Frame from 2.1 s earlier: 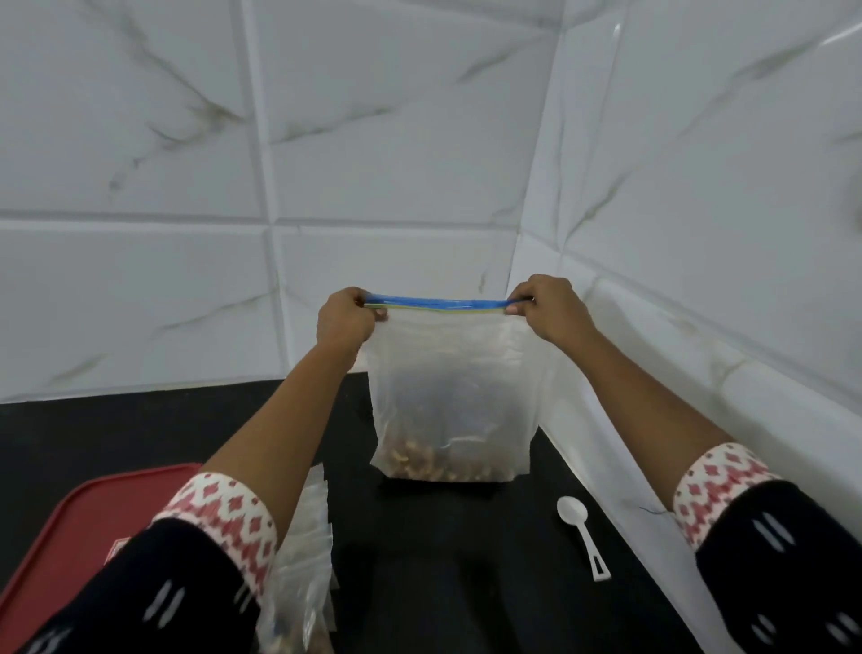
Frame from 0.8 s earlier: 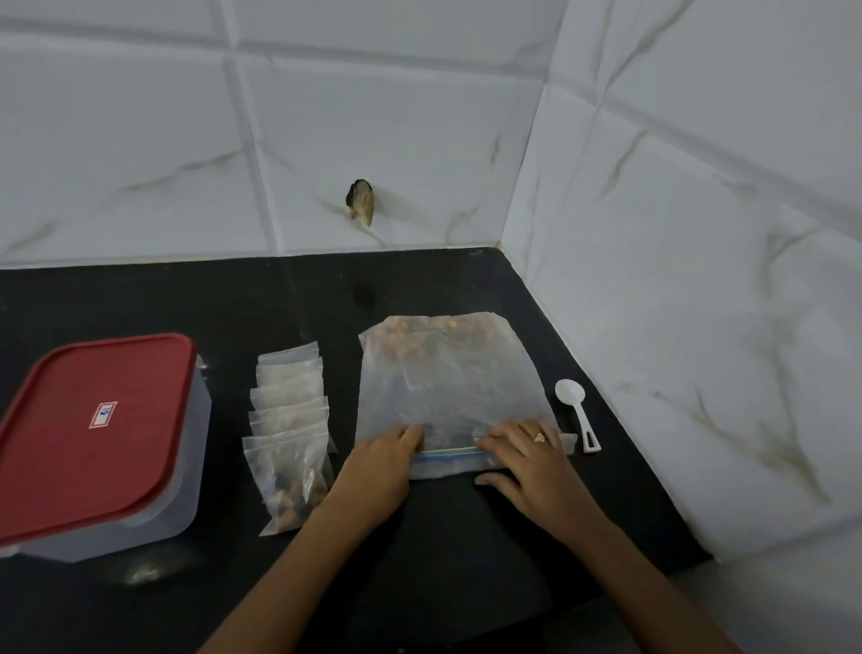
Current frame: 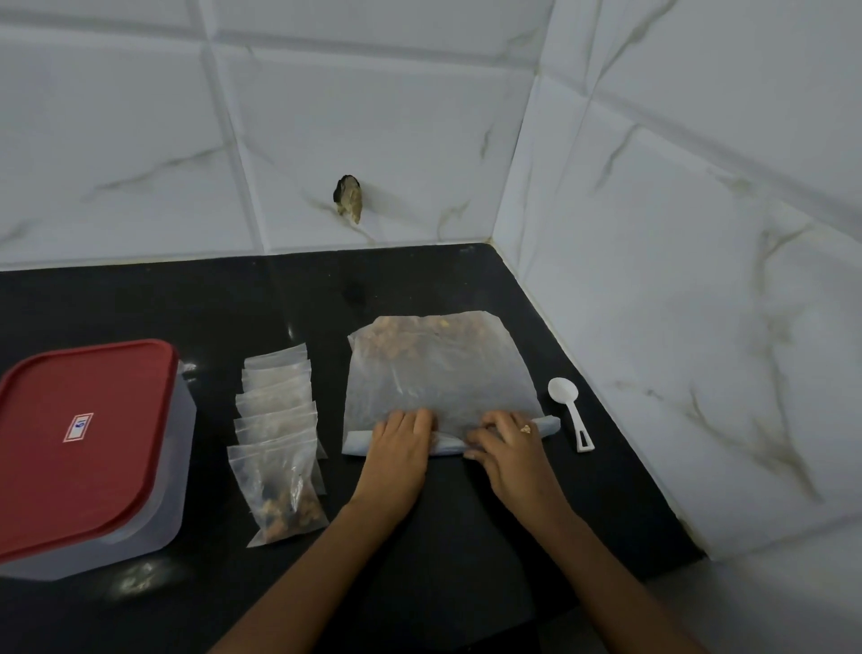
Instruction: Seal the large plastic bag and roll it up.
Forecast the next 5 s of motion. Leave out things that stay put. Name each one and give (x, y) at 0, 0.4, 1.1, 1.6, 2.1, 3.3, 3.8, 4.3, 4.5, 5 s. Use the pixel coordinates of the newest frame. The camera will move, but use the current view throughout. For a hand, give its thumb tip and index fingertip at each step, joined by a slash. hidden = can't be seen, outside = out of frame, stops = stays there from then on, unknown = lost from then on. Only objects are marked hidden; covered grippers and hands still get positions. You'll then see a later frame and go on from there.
left hand: (428, 429)/(437, 419) (435, 443)/(441, 430) (436, 410)/(440, 401) (436, 421)/(440, 411) (442, 399)/(432, 386) (433, 384)/(426, 388) (428, 399)/(429, 398) (434, 433)/(438, 413) (438, 406)/(439, 398) (439, 419)/(436, 401)
right hand: (469, 447)/(467, 447) (468, 430)/(459, 431) (454, 429)/(459, 416) (463, 419)/(463, 399) (475, 414)/(464, 413) (472, 425)/(458, 407) (448, 408)/(458, 403) (466, 421)/(458, 405) (456, 418)/(456, 405) (464, 432)/(460, 410)

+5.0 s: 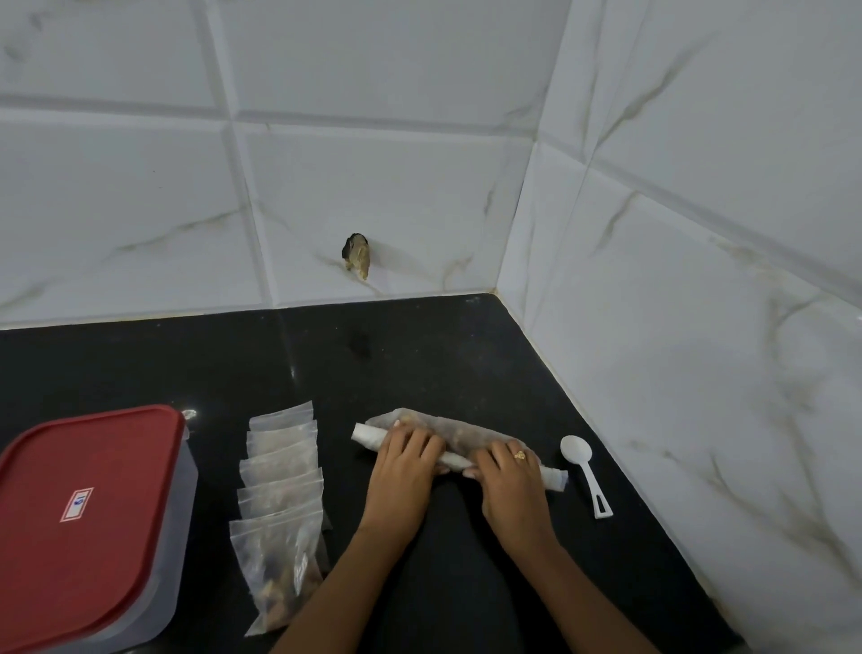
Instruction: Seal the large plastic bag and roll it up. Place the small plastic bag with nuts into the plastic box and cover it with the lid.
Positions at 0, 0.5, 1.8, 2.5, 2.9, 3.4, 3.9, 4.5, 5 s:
large zip bag of nuts with blue seal: (458, 448) (461, 443) (520, 450) (520, 486) stops
red plastic lid: (73, 516) (73, 516) (73, 516) (73, 516) (112, 490) (115, 479) (98, 471) (99, 445) (93, 420)
left hand: (448, 481)/(445, 463) (445, 433)/(452, 427) (497, 465)/(499, 429) outside/(8, 388) (49, 424)/(45, 401) (45, 406)/(58, 378) (12, 394)/(25, 368) (28, 371)/(10, 344) outside/(85, 370)
right hand: (474, 496)/(469, 472) (450, 488)/(458, 458) (523, 470)/(544, 449) (185, 458)/(203, 435) (172, 437)/(189, 421) (177, 426)/(169, 424) (180, 418)/(190, 375) (176, 392)/(195, 384) (156, 375)/(162, 359)

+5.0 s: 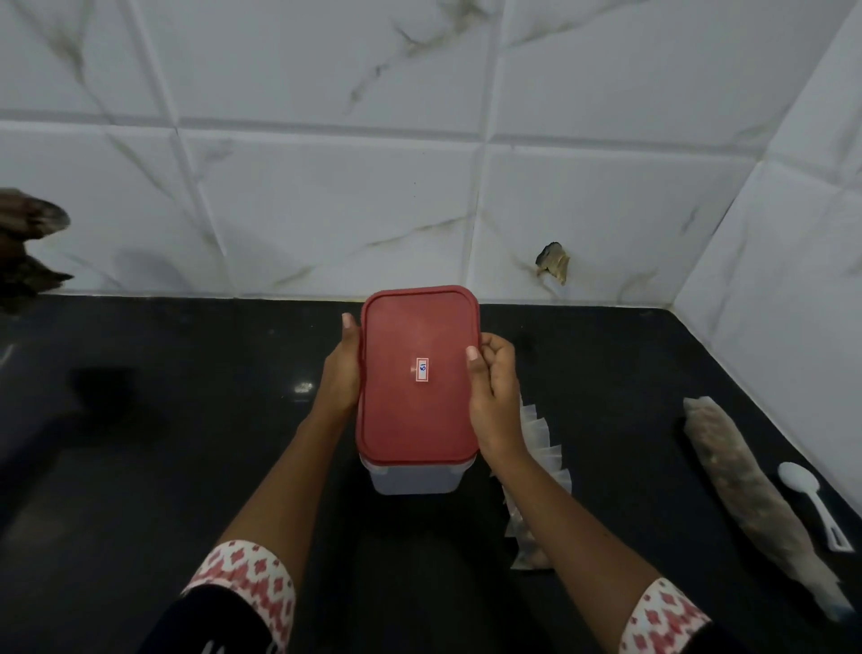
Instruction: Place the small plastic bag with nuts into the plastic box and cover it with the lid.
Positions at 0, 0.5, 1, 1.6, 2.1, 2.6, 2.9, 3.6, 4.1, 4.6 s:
large zip bag of nuts with blue seal: (753, 500) (753, 500) (753, 500) (753, 500) (753, 500) (747, 488) (742, 488) (537, 396) (416, 397) (415, 411)
red plastic lid: (420, 375) (431, 369) (439, 493) (442, 608) (432, 571) stops
left hand: (350, 310)/(394, 337) (397, 332)/(395, 351) (365, 469)/(374, 527) (415, 569)/(379, 538) (495, 544)/(475, 504) (706, 499)/(688, 465) (725, 495)/(727, 470) (520, 346)/(518, 335) (404, 384)/(408, 381) (414, 418)/(401, 416)
right hand: (470, 347)/(469, 335) (490, 359)/(489, 342) (489, 479)/(494, 465) (507, 602)/(466, 599) (579, 532)/(553, 517) (759, 485)/(754, 475) (711, 486)/(735, 483) (516, 364)/(521, 345) (405, 396)/(399, 392) (426, 430)/(426, 426)

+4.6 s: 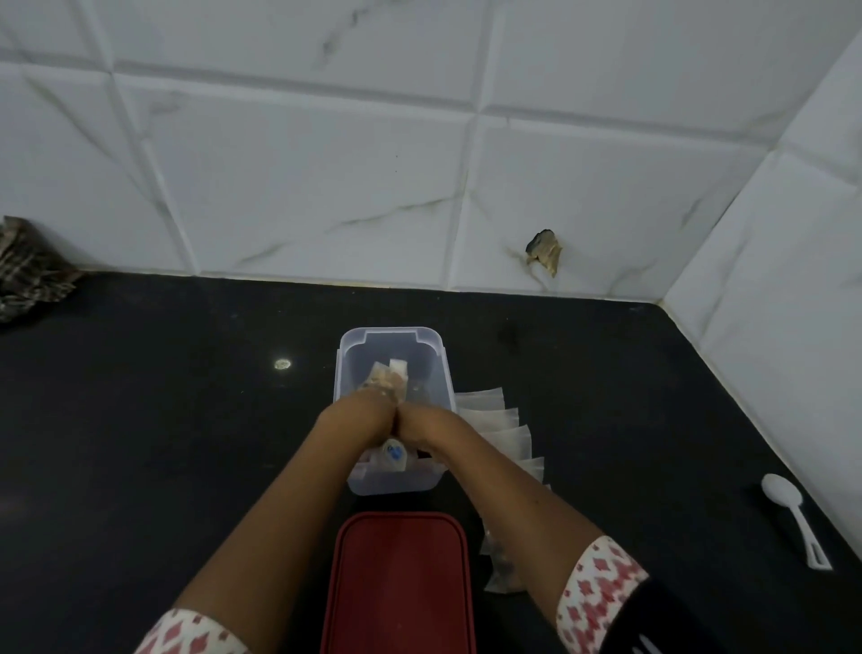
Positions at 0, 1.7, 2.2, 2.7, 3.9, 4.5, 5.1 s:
pair of small plastic bags with nuts: (513, 539) (513, 539) (513, 539) (513, 539) (528, 529) (563, 502) (422, 384)
left hand: (386, 421)/(373, 417) (392, 377)/(377, 340) (392, 382)/(391, 350) (395, 391)/(387, 371) (487, 495)/(490, 496) (531, 462)/(541, 471) (383, 351)/(388, 352)
right hand: (400, 435)/(401, 428) (371, 449)/(393, 415) (371, 443)/(392, 377) (385, 442)/(390, 419) (544, 501)/(541, 498) (577, 468)/(575, 447) (438, 348)/(441, 345)

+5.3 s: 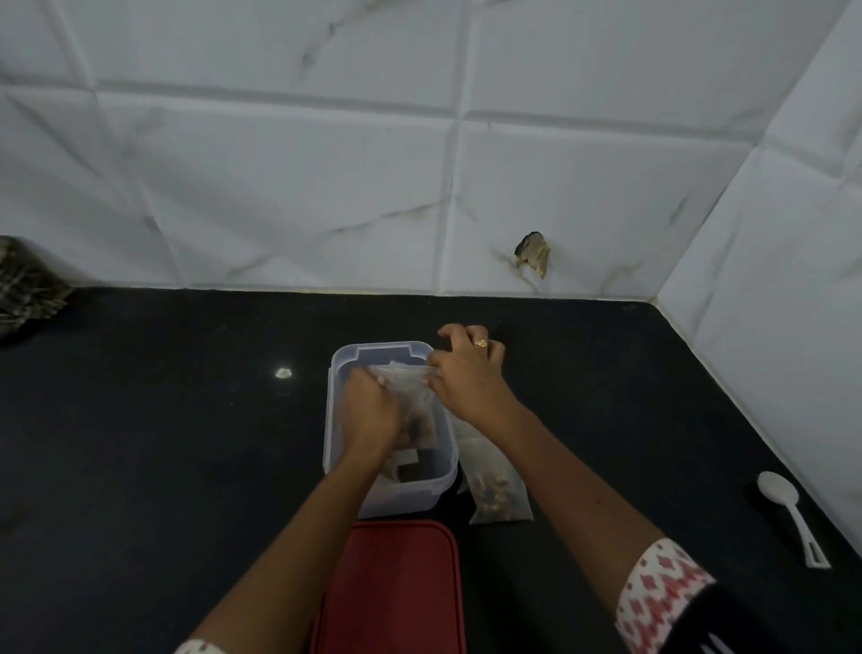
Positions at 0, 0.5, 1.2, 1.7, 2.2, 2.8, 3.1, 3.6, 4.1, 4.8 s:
pair of small plastic bags with nuts: (493, 476) (493, 476) (493, 476) (518, 464) (508, 440) (540, 442) (533, 407) (421, 400) (419, 431) (413, 438)
left hand: (380, 379)/(387, 384) (408, 393)/(395, 379) (495, 438)/(477, 384) (508, 489)/(458, 440) (502, 450)/(453, 414) (506, 437)/(490, 393) (465, 365)/(479, 344) (378, 365)/(374, 349) (401, 404)/(384, 390) (405, 414)/(366, 387)
right hand: (424, 373)/(423, 360) (422, 369)/(424, 353) (478, 377)/(475, 351) (524, 448)/(517, 447) (507, 435)/(500, 431) (542, 413)/(533, 415) (529, 358)/(521, 360) (441, 362)/(438, 356) (427, 384)/(428, 371) (425, 392)/(423, 394)

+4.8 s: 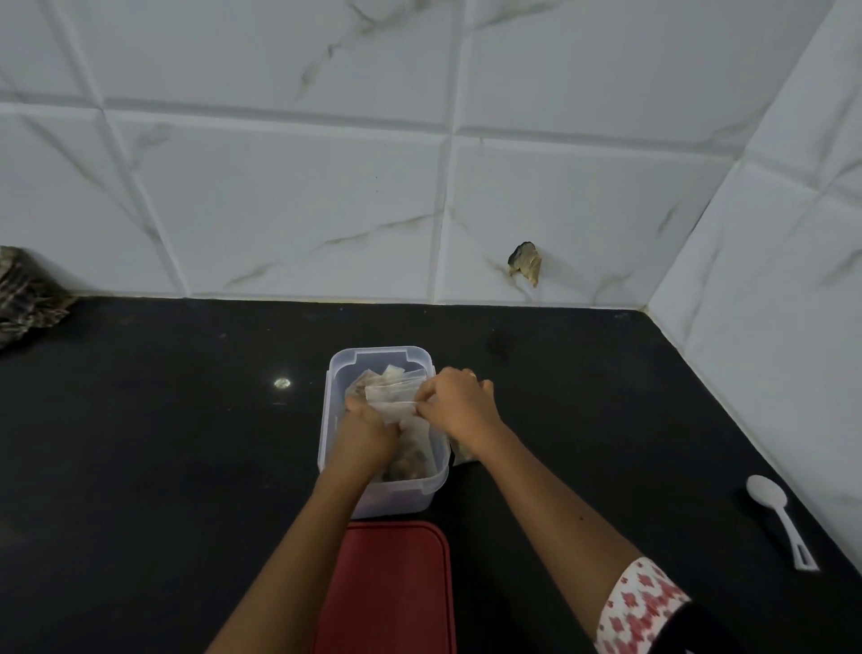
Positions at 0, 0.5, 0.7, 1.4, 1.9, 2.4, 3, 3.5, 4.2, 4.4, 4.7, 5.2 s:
red plastic lid: (387, 593) (387, 593) (387, 593) (387, 593) (387, 593) (387, 593) outside (396, 487) (388, 420) (385, 421) (393, 421) (423, 416)
small plastic bag with nuts: (462, 454) (480, 421) (481, 420) (464, 349) (405, 438) (409, 436) (403, 441) hidden hidden hidden hidden hidden
left hand: (399, 418)/(361, 393) (481, 413)/(446, 400) (480, 418)/(453, 411) (438, 341)/(423, 303) (404, 439)/(361, 388) (402, 445)/(366, 384) (333, 493)/(309, 520) (299, 468)/(355, 489) (331, 457)/(320, 441) (323, 453)/(320, 427) (330, 453)/(336, 439) (359, 443)/(366, 453)
right hand: (418, 397)/(416, 400) (491, 409)/(489, 400) (484, 418)/(484, 404) (481, 335)/(478, 331) (417, 410)/(412, 392) (424, 420)/(411, 393) (451, 590)/(420, 540) (472, 492)/(455, 497) (446, 437)/(444, 451) (441, 439)/(434, 437) (449, 432)/(434, 432) (480, 425)/(478, 404)

